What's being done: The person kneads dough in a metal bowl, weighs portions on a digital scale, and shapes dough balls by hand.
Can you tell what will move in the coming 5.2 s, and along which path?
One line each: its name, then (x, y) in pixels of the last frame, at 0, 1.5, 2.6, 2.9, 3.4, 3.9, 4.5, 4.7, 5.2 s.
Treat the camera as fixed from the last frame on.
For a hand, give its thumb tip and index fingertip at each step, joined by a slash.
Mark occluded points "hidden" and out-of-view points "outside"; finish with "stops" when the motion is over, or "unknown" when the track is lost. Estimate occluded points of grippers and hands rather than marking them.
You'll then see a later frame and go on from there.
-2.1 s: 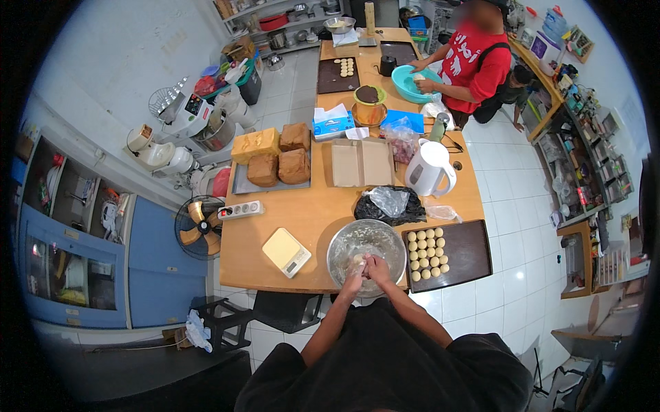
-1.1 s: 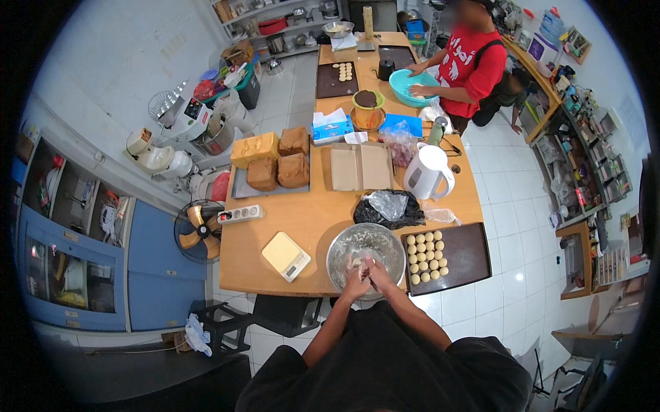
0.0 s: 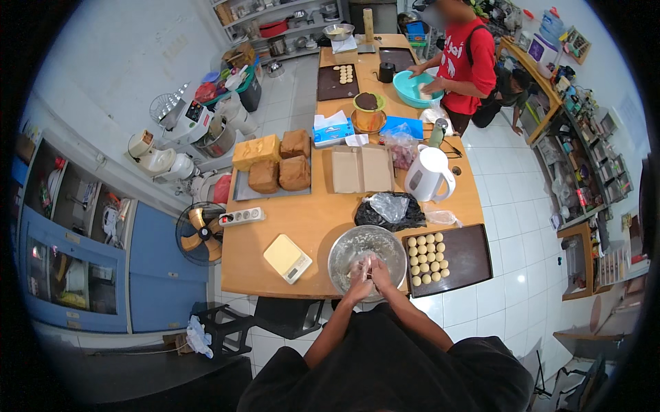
left hand: (370, 274)/(366, 256) (367, 276)/(358, 260) (370, 264)/(374, 263) (351, 245)/(356, 246) (363, 252)/(371, 250) (375, 255)/(372, 252) (378, 266)/(377, 261) (372, 263)/(372, 257) (360, 259)/(361, 254)
right hand: (372, 257)/(366, 258) (368, 260)/(361, 266) (381, 254)/(371, 255) (361, 248)/(352, 251) (371, 252)/(363, 252) (379, 250)/(363, 256) (388, 241)/(378, 242) (375, 251)/(366, 255) (386, 245)/(370, 247)

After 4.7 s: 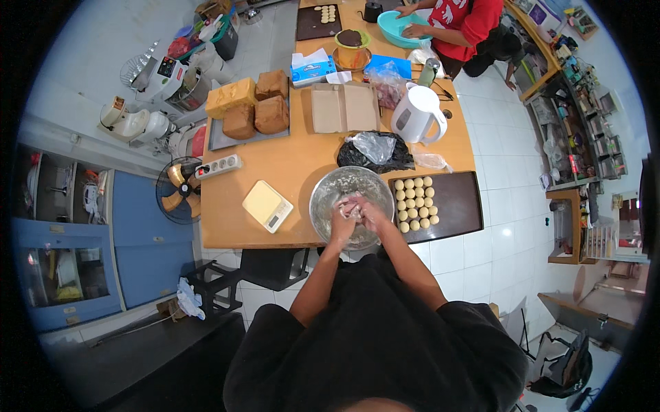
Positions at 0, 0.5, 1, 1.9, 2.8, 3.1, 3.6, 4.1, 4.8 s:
left hand: (356, 207)/(356, 201) (344, 203)/(345, 198) (354, 207)/(354, 207) (342, 209)/(336, 200) (347, 202)/(345, 190) (356, 197)/(350, 187) (345, 185)/(351, 184) (342, 181)/(351, 177) (342, 180)/(340, 173)
right hand: (360, 194)/(350, 199) (372, 188)/(354, 191) (367, 195)/(359, 196) (360, 201)/(351, 204) (363, 197)/(344, 201) (357, 195)/(343, 195) (361, 187)/(344, 189) (357, 178)/(347, 176) (352, 182)/(338, 182)

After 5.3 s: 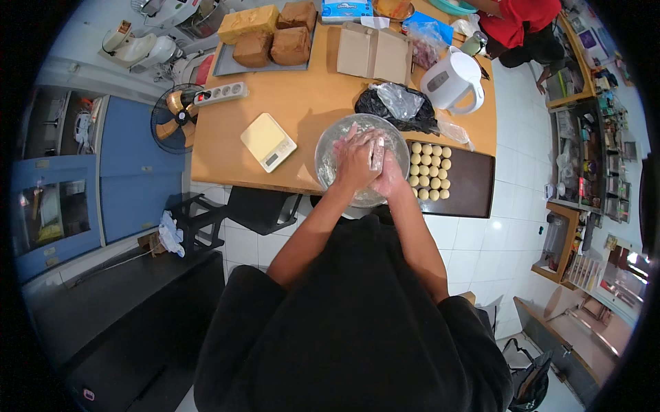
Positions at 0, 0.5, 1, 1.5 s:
left hand: (382, 153)/(387, 138) (380, 157)/(382, 136) (394, 166)/(399, 154) (376, 154)/(378, 141)
right hand: (379, 139)/(357, 137) (371, 138)/(347, 143) (398, 133)/(363, 128) (400, 134)/(371, 129)

